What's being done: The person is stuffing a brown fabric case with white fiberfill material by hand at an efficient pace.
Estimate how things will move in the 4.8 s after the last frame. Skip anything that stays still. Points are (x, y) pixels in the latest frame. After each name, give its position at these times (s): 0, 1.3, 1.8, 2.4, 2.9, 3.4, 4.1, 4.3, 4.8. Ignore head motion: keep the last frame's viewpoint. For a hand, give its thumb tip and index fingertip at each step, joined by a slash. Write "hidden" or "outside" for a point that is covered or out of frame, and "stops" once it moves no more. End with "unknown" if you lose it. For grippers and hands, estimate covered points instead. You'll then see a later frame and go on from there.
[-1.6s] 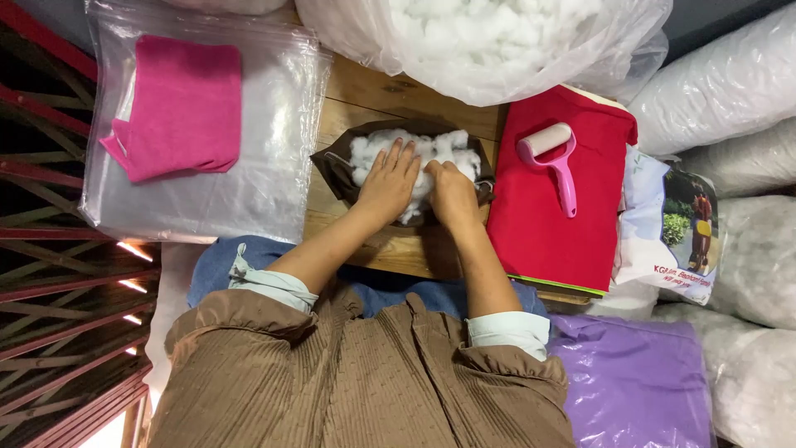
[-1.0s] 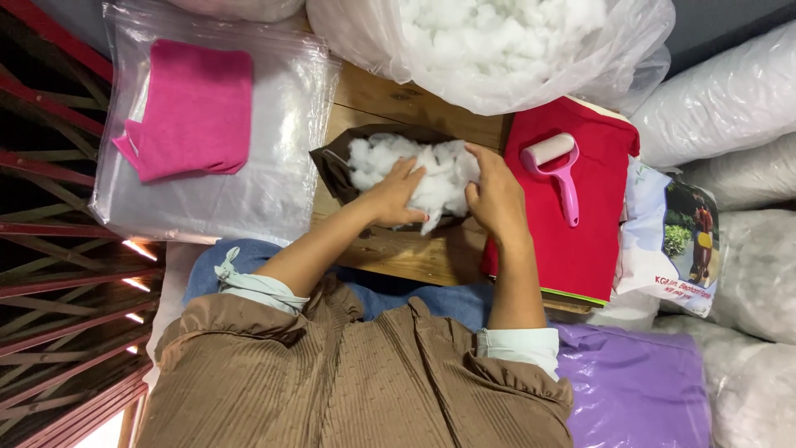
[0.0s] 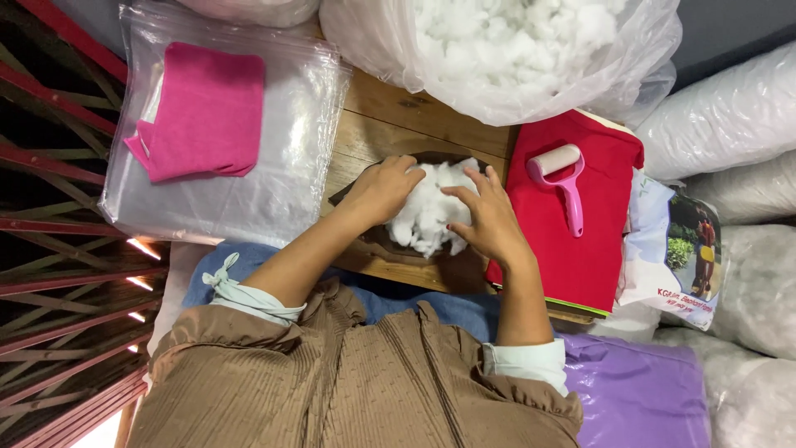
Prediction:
left hand: (401, 194)/(415, 178) (423, 225)/(412, 184) (432, 233)/(420, 181) (395, 224)/(421, 180) (425, 244)/(440, 184) (441, 246)/(450, 182) (450, 246)/(456, 207) (453, 245)/(450, 210) (398, 167)/(396, 158)
right hand: (452, 226)/(444, 191) (447, 207)/(444, 176) (441, 192)/(436, 171) (453, 220)/(447, 179) (440, 241)/(442, 187) (482, 217)/(477, 188) (505, 202)/(509, 198) (521, 201)/(525, 198) (451, 201)/(459, 168)

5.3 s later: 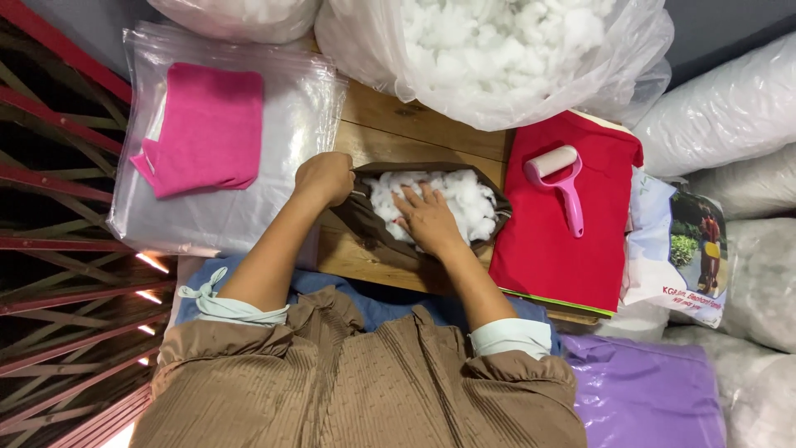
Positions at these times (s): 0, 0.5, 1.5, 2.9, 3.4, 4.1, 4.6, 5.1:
tuft of white fiberfill: hidden hidden hidden hidden hidden (503, 123) (437, 190) hidden
left hand: (348, 176)/(347, 173) (416, 225)/(417, 194) (447, 244)/(443, 191) (429, 244)/(427, 211) (428, 104)/(442, 97) (449, 120)/(453, 125) (418, 185)/(421, 187) (419, 201)/(426, 186)
right hand: (398, 220)/(391, 196) (446, 213)/(443, 194) (460, 210)/(458, 180) (449, 234)/(447, 209) (505, 125)/(507, 102) (543, 148)/(541, 142) (455, 191)/(451, 183) (462, 203)/(448, 202)

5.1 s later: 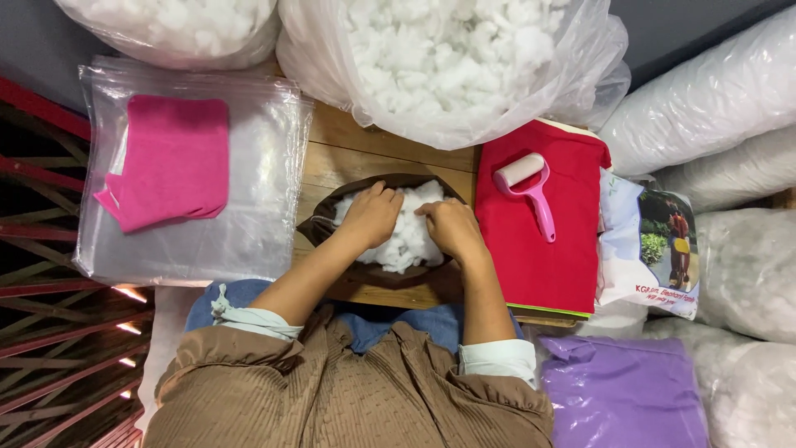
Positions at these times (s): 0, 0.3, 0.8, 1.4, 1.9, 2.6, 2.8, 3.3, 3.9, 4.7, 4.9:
tuft of white fiberfill: hidden hidden hidden hidden hidden hidden hidden (466, 84) (466, 114) (397, 228) (408, 212)
left hand: (391, 216)/(397, 200) (400, 217)/(394, 206) (389, 254)/(398, 199) (386, 256)/(399, 203) (398, 262)/(396, 217) (405, 247)/(394, 196) (399, 252)/(392, 205) (424, 95)/(437, 92) (411, 131)/(426, 122) (385, 242)/(385, 222) (381, 217)/(389, 193)
right hand: (432, 216)/(419, 215) (416, 227)/(414, 204) (411, 242)/(405, 200) (433, 248)/(414, 203) (407, 244)/(404, 211) (412, 222)/(407, 194) (412, 243)/(409, 214) (475, 109)/(472, 77) (474, 136)/(474, 116) (404, 237)/(400, 225) (428, 223)/(430, 215)

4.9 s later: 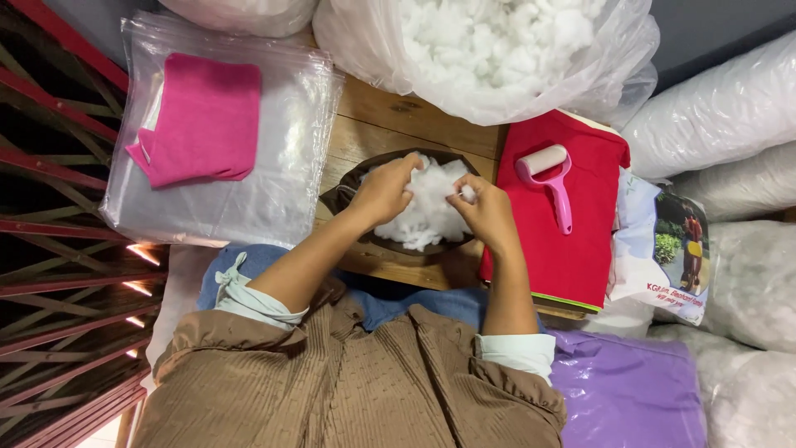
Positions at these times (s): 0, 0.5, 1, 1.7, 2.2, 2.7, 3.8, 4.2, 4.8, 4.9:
brown fabric case: (410, 203) (410, 202) (412, 198) (409, 200) (409, 202) (413, 199) (415, 206) (435, 191) stops
left hand: (407, 192)/(416, 169) (408, 176)/(411, 182) (397, 200)/(402, 190) (416, 184)/(420, 173) (421, 223)/(426, 171) (421, 246)/(426, 187) (356, 189)/(351, 181) (368, 155)/(370, 156) (354, 161)/(361, 162) (354, 162)/(358, 167)
right hand: (452, 202)/(455, 194) (465, 186)/(466, 179) (460, 188)/(455, 162) (462, 186)/(454, 160) (443, 202)/(447, 169) (425, 236)/(421, 228) (483, 208)/(484, 210) (526, 179)/(512, 184) (512, 206)/(518, 180) (514, 203)/(517, 186)

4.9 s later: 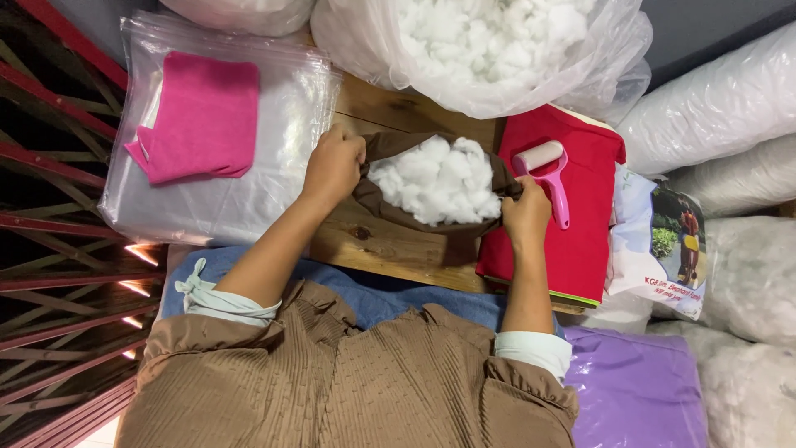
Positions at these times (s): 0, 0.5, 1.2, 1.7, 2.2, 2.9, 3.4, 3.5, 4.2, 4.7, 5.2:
brown fabric case: (437, 183) (440, 184) (450, 195) (440, 185) (426, 209) (428, 194) (437, 190) (434, 186) (425, 204) (429, 187) (418, 196)
left hand: (352, 159)/(357, 164) (362, 164)/(386, 136) (367, 181)/(393, 145) (358, 163)/(385, 127) (383, 196)/(381, 176) (372, 161)/(392, 140) (356, 143)/(369, 124) (354, 145)/(370, 132) (368, 195)/(372, 187) (349, 191)/(368, 142) (364, 168)/(378, 150)
right hand: (511, 199)/(514, 183) (520, 201)/(519, 184) (525, 202)/(522, 185) (521, 195)/(527, 174) (483, 197)/(492, 184) (516, 161)/(523, 157) (537, 177)/(539, 164) (519, 175)/(515, 163) (471, 228)/(487, 178) (495, 227)/(507, 179) (481, 195)/(482, 176)

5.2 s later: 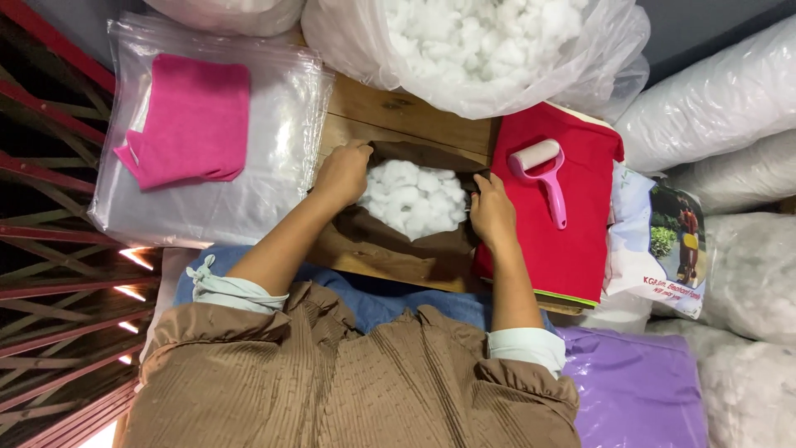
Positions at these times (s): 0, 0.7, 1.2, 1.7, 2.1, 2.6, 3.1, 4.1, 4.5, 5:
left hand: (356, 170)/(370, 152) (415, 205)/(422, 172) (405, 204)/(401, 188) (405, 187)/(407, 152) (396, 220)/(395, 176) (407, 219)/(391, 215) (381, 199)/(381, 174) (400, 193)/(402, 174) (384, 219)/(386, 166) (381, 210)/(390, 174)
right hand: (475, 196)/(477, 176) (422, 204)/(431, 169) (431, 206)/(436, 185) (425, 192)/(443, 161) (409, 234)/(419, 193) (421, 230)/(414, 217) (418, 208)/(423, 177) (417, 190)/(413, 184) (422, 208)/(433, 178) (418, 239)/(424, 187)

